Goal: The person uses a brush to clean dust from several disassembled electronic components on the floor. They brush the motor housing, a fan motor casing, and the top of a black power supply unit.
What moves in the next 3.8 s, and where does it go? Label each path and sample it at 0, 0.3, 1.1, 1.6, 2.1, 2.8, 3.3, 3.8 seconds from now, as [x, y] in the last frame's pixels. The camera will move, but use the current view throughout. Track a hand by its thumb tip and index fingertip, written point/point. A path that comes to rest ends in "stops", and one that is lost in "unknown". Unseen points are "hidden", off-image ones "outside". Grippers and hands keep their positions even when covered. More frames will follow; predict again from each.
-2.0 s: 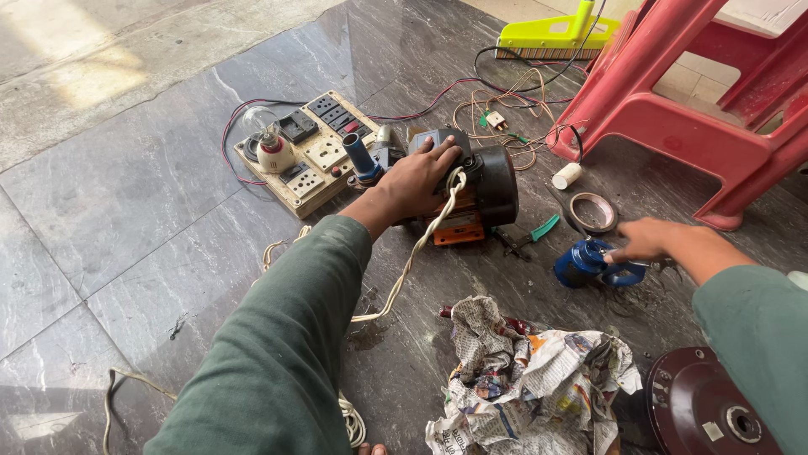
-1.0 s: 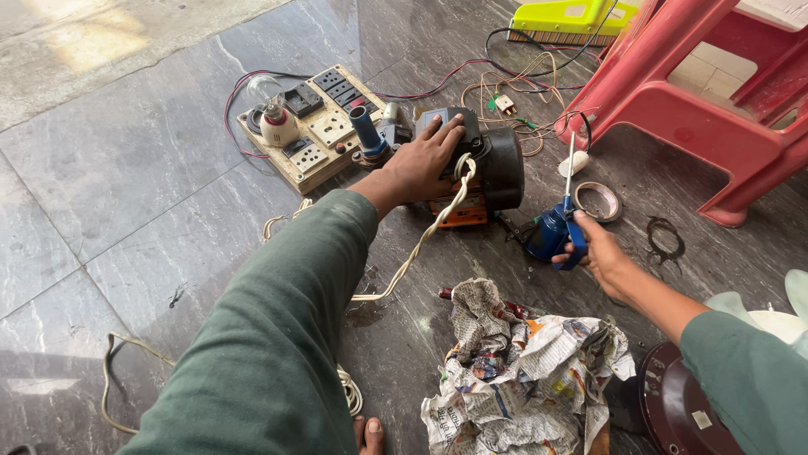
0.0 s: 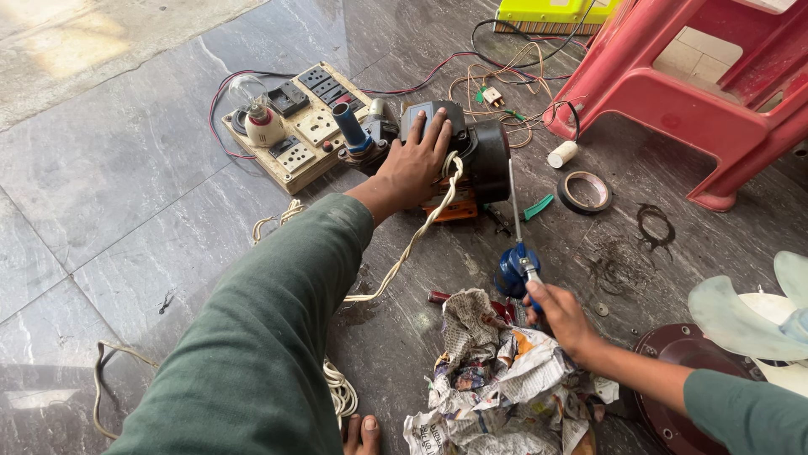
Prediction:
blue oil can with long spout: [515, 268] [508, 267] [455, 297] [453, 290] [429, 278] [456, 292] [549, 256] [570, 232]
left hand: [439, 190]/[446, 121] [442, 182]/[444, 122] stops
right hand: [535, 285]/[530, 307] [522, 284]/[520, 307] [492, 281]/[477, 313] [497, 274]/[480, 303] [488, 261]/[462, 287] [486, 284]/[478, 312] [600, 249]/[589, 265] [594, 244]/[593, 213]

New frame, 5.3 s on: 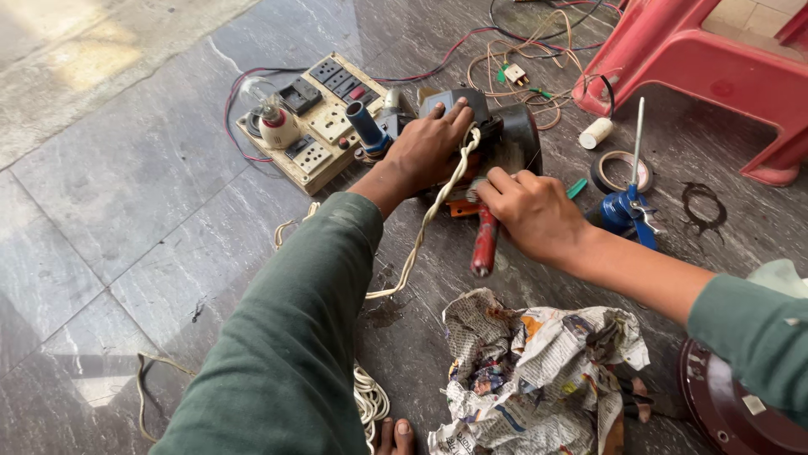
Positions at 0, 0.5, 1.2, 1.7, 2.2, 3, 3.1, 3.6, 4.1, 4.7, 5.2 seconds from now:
red-handled paintbrush: [486, 227] [488, 245] [452, 202] [448, 235] [459, 244] [458, 221] [458, 209] [474, 204] [491, 177] [574, 259] [535, 237]
black and orange water pump motor: [477, 149] [481, 151] [482, 143] [478, 143] [475, 142] [473, 141] [472, 140] [475, 142] [483, 139] [522, 141] [485, 127]
left hand: [463, 162]/[463, 114] [466, 158]/[468, 113] [462, 152]/[472, 109] [460, 150]/[467, 98] [461, 154]/[464, 97] [455, 150]/[463, 95] [444, 152]/[463, 94] [454, 149]/[464, 98] [463, 146]/[470, 103] [504, 143]/[507, 100] [474, 138]/[477, 100]
right hand: [491, 211]/[489, 200] [484, 230]/[468, 211] [460, 209]/[461, 196] [467, 225]/[455, 213] [471, 232]/[458, 220] [443, 215]/[439, 198] [447, 217]/[443, 205] [454, 208]/[453, 196] [475, 193]/[477, 181] [585, 268]/[556, 248] [544, 253]/[527, 237]

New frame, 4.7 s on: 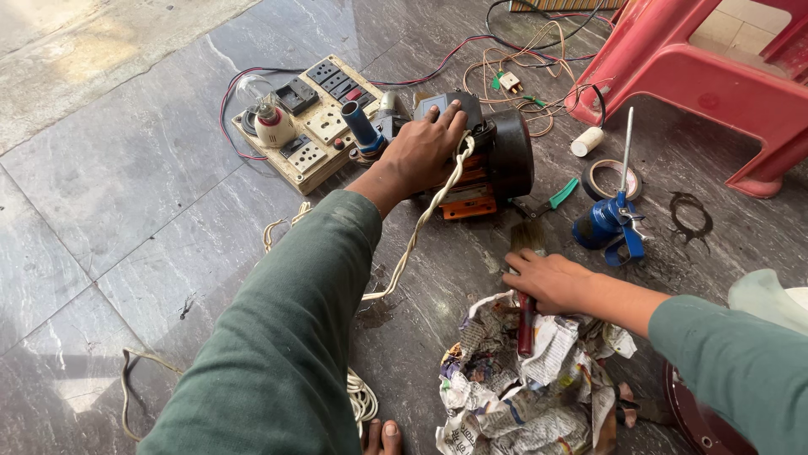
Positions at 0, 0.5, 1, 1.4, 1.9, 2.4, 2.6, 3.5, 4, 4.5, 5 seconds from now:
red-handled paintbrush: [526, 288] [490, 259] [476, 268] [496, 261] [499, 268] [517, 242] [511, 244] [517, 266] [507, 307] [521, 285] [637, 239]
crumpled newspaper: [530, 377] [530, 377] [530, 377] [530, 377] [530, 377] [530, 377] [530, 377] [475, 357] [436, 382] [450, 376] [375, 334]
black and orange water pump motor: [471, 157] [431, 137] [402, 121] [416, 133] stops
left hand: [453, 158]/[457, 110] [424, 150]/[428, 108] [414, 199]/[434, 156] [417, 211]/[434, 175] [477, 197]/[482, 161] [470, 253]/[464, 245] [477, 256]/[464, 250] [457, 251]/[439, 250] [462, 307]/[493, 302] [497, 357]/[496, 254] [386, 297]/[389, 271]
right hand: [537, 299]/[507, 275] [498, 278]/[482, 260] [481, 281]/[479, 269] [493, 278]/[482, 261] [491, 278]/[493, 268] [499, 280]/[496, 271] [495, 277]/[485, 265] [537, 269]/[541, 266] [522, 320]/[523, 302] [530, 296]/[533, 280] [630, 249]/[617, 244]

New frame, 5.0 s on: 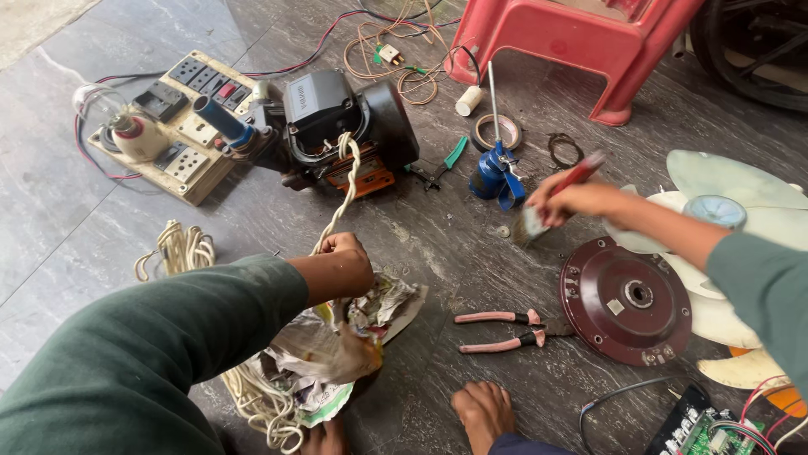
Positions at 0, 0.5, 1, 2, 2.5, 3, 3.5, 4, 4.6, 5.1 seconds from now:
blue oil can with long spout: [494, 174] [494, 174] [494, 174] [494, 174] [494, 174] [489, 180] [473, 192] [467, 187] [477, 172] [477, 172]
red-handled paintbrush: [553, 200] [630, 160] [520, 234] [571, 155] [624, 153] [562, 185] [562, 182] [610, 199] [556, 238] [543, 262]
crumpled newspaper: [335, 341] [374, 328] [425, 301] [425, 301] [425, 301] [425, 301] [425, 301] [425, 301] [425, 301] [407, 331]
left hand: [339, 301]/[338, 274] [436, 278]/[447, 248] [458, 243]/[501, 235] [439, 256]/[449, 248] [478, 265]/[481, 258] [451, 230]/[465, 219] [440, 236]/[437, 232] [426, 233]/[424, 230] [462, 233]/[473, 221] [471, 277]/[463, 264]
right hand: [549, 209]/[538, 207] [619, 155]/[624, 145] [549, 206]/[541, 214] [554, 144]/[571, 150] [626, 147]/[626, 146] [603, 167]/[594, 169] [601, 204]/[592, 190] [604, 224]/[624, 238] [602, 247]/[626, 247] [587, 260]/[609, 260]

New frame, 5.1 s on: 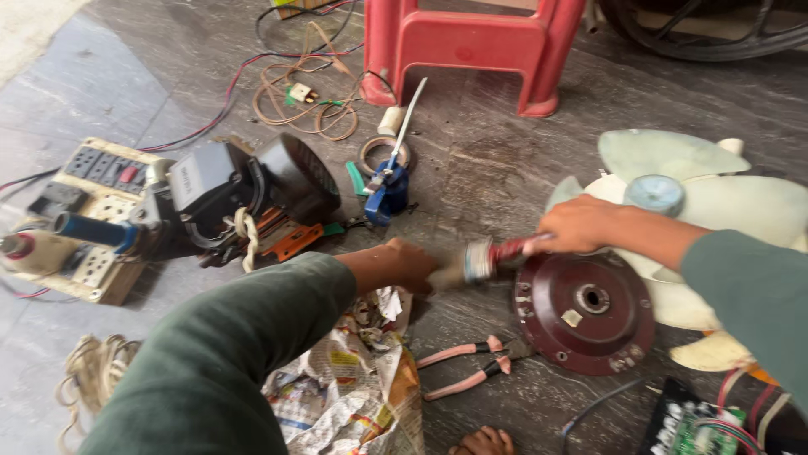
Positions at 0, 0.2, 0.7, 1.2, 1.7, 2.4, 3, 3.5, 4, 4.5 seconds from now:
red-handled paintbrush: [492, 257] [525, 197] [513, 213] [525, 155] [544, 203] [630, 270] [560, 265] [488, 239] [505, 218] [516, 186]
crumpled newspaper: [347, 385] [354, 378] [341, 380] [381, 336] [383, 372] [392, 371] stops
round maroon fan motor casing: [585, 307] [585, 307] [585, 307] [585, 307] [585, 307] [587, 317] [503, 287] [457, 269] [461, 271] [472, 254]
left hand: [425, 292]/[415, 279] [414, 311]/[402, 292] [389, 299]/[385, 280] [387, 229]/[390, 213] [444, 261]/[445, 249] [532, 264]/[518, 285] [459, 234]/[444, 254] [408, 232]/[400, 254] [414, 255]/[412, 278] [429, 239]/[415, 247]
right hand: [531, 245]/[554, 238] [553, 201]/[580, 198] [547, 215]/[582, 212] [557, 140]/[556, 138] [530, 195]/[533, 204] [632, 262]/[625, 264] [565, 258]/[553, 261] outside/[464, 447] outside outside/[469, 440]

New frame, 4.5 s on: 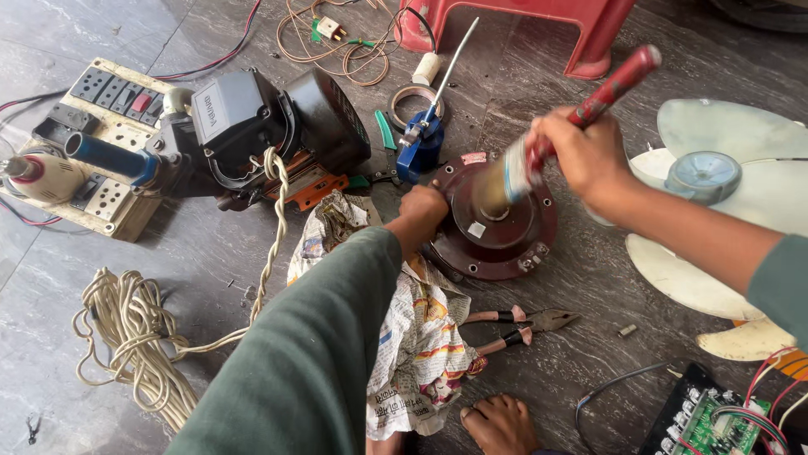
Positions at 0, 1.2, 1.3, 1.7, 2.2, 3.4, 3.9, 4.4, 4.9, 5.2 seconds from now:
red-handled paintbrush: [543, 149] [523, 194] [535, 207] [533, 200] [544, 201] [563, 167] [539, 207] [539, 211] [531, 209] [515, 223]
round maroon fan motor casing: [492, 217] [486, 217] [485, 213] [488, 207] [493, 202] [503, 180] stops
left hand: [444, 200]/[428, 207] [445, 229]/[436, 246] [447, 231]/[436, 245] [433, 186]/[410, 195] [442, 213]/[436, 226] [431, 161]/[430, 171] [441, 188]/[442, 201] [453, 203]/[452, 216] [438, 170]/[436, 191] [439, 178]/[434, 192]
right hand: [467, 417]/[469, 400] [466, 421]/[465, 412] [466, 420]/[465, 411] [466, 425]/[465, 413] [465, 420]/[466, 414] [558, 176]/[552, 179] [528, 226]/[525, 225] [540, 214]/[530, 213] [522, 222]/[513, 221] [504, 233]/[498, 232]

